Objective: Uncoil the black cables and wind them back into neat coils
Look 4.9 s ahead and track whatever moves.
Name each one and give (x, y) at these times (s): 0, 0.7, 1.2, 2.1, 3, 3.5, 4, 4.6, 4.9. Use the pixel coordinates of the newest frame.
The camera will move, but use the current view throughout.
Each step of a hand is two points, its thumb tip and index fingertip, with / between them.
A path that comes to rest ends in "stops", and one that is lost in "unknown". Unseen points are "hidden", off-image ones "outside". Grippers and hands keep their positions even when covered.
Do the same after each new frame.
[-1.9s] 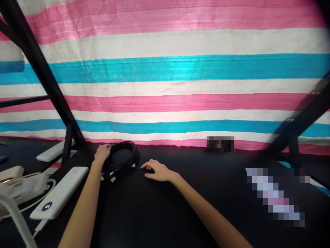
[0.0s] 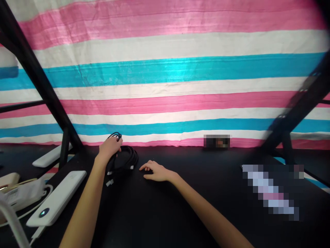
black HDMI cable: (118, 150) (115, 150) (120, 157) (121, 157) (114, 142) (132, 131) (143, 147) (162, 166) (155, 154)
left hand: (122, 140)/(122, 146) (121, 138)/(120, 142) (105, 152)/(103, 151) (106, 151)/(103, 148) (106, 123)/(105, 120) (103, 112)/(106, 109) (132, 124)/(132, 127) (155, 136)/(151, 142) (142, 123)/(140, 132)
right hand: (145, 178)/(140, 171) (145, 177)/(140, 171) (146, 177)/(140, 172) (146, 177)/(140, 172) (146, 177)/(140, 171) (152, 146)/(147, 148) (167, 132)/(161, 135) (167, 132)/(165, 145) (167, 136)/(158, 147)

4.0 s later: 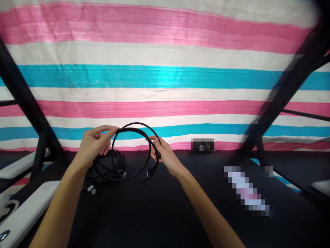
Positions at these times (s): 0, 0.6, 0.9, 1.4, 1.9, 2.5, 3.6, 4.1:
black HDMI cable: (129, 152) (146, 172) (139, 159) (140, 156) (129, 143) (137, 142) (152, 143) (131, 157)
left hand: (116, 128)/(117, 131) (140, 141)/(136, 147) (126, 128)/(125, 137) (133, 137)/(129, 122) (134, 139)/(115, 113) (112, 133)/(105, 112) (131, 142)/(132, 120) (145, 141)/(140, 123)
right hand: (153, 136)/(148, 139) (151, 137)/(150, 150) (150, 141)/(141, 152) (146, 145)/(132, 148) (129, 163)/(120, 170) (187, 121)/(173, 120) (208, 116)/(195, 118) (138, 158)/(131, 147)

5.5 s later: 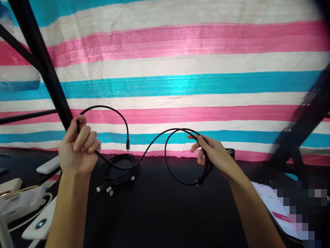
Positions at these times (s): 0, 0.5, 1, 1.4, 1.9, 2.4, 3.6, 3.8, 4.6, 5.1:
black HDMI cable: (155, 141) (155, 140) (149, 141) (139, 158) (159, 155) (166, 179) (163, 169) (169, 174) (171, 178) (168, 175)
right hand: (197, 134)/(189, 137) (216, 128)/(209, 127) (187, 136)/(178, 131) (163, 149)/(151, 147) (171, 147)/(162, 148) (171, 153)/(170, 164) (170, 153)/(170, 140) (176, 149)/(169, 147) (179, 151)/(166, 152) (184, 146)/(175, 144)

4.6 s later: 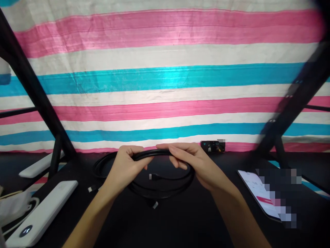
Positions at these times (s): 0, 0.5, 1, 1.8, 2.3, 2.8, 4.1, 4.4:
black HDMI cable: (160, 174) (157, 171) (169, 147) (154, 145) (167, 140) (174, 131) (166, 152) (163, 157)
left hand: (156, 154)/(146, 168) (156, 151)/(151, 158) (147, 141)/(136, 165) (133, 135)/(123, 157) (143, 139)/(139, 161) (153, 143)/(150, 143) (146, 136)/(148, 155) (139, 130)/(146, 149)
right hand: (167, 146)/(155, 148) (173, 140)/(164, 139) (206, 125)/(201, 121) (183, 132)/(177, 137) (191, 133)/(203, 150) (200, 141)/(208, 159) (183, 129)/(179, 125) (181, 131)/(177, 132)

